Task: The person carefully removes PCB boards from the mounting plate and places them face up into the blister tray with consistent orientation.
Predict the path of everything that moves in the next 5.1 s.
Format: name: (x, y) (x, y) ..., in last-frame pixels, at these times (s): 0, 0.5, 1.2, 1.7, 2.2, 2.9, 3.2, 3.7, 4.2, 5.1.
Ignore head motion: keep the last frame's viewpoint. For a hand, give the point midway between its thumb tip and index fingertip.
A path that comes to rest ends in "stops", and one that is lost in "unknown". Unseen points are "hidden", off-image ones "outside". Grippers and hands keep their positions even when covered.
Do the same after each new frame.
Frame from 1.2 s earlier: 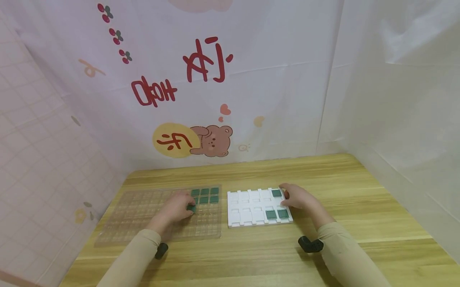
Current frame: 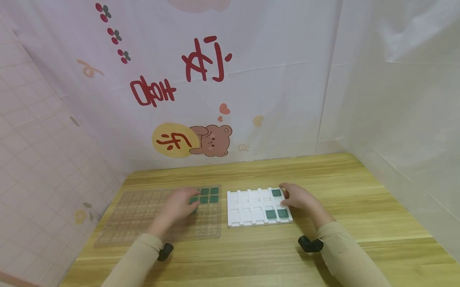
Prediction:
left hand: (200, 200) (217, 201) (245, 206) (259, 205) (270, 208) (274, 213) (274, 215) stops

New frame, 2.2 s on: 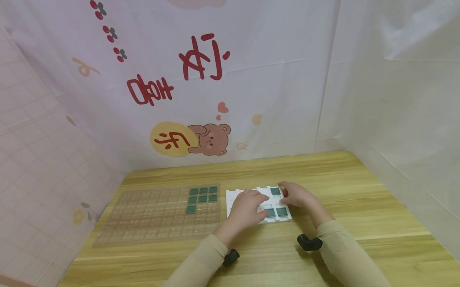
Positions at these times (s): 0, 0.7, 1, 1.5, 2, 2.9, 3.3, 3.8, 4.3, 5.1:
small green square PCB board: (270, 213) (270, 213) (270, 213) (271, 212) (271, 212) (271, 212) (271, 212) (270, 211) (270, 210) (267, 200)
left hand: (269, 207) (273, 212) (273, 214) (271, 216) (271, 216) (271, 216) (270, 216) (271, 215) (273, 213) (270, 202)

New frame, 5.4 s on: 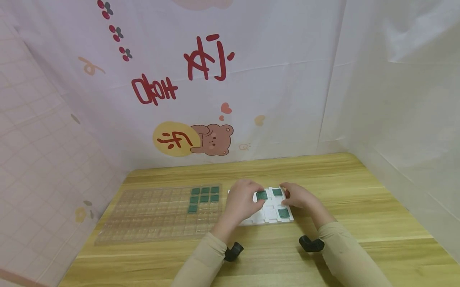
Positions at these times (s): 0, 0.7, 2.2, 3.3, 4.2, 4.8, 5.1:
small green square PCB board: (262, 195) (237, 197) (204, 205) stops
left hand: (265, 197) (240, 199) (207, 207) (205, 208) (205, 208) (203, 195) (208, 191)

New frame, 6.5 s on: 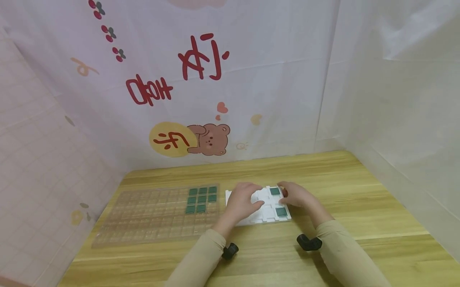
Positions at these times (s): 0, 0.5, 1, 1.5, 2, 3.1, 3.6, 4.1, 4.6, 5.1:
left hand: (264, 196) (276, 190) (276, 186) (276, 188) stops

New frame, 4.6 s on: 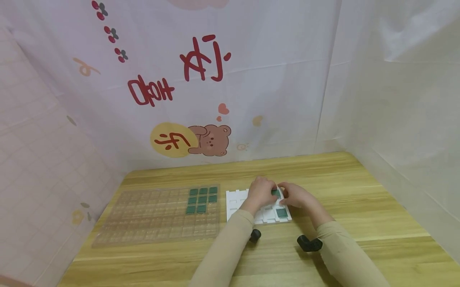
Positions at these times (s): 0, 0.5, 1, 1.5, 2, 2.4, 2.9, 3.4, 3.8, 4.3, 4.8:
small green square PCB board: (275, 193) (272, 191) (265, 189) (253, 194) (230, 198) (216, 199) (212, 204) stops
left hand: (278, 195) (276, 192) (267, 191) (255, 196) (232, 200) (220, 201) (213, 206) stops

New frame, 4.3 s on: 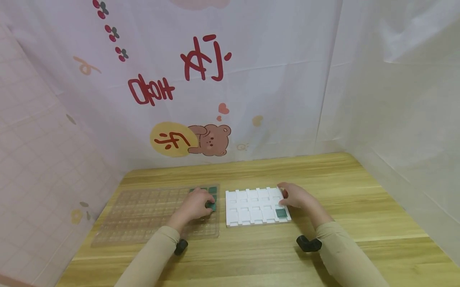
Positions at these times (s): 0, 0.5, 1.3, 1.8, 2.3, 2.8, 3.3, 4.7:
left hand: (213, 209) (213, 209) (213, 204) (218, 200) (231, 201) (255, 206) (277, 212) (285, 216)

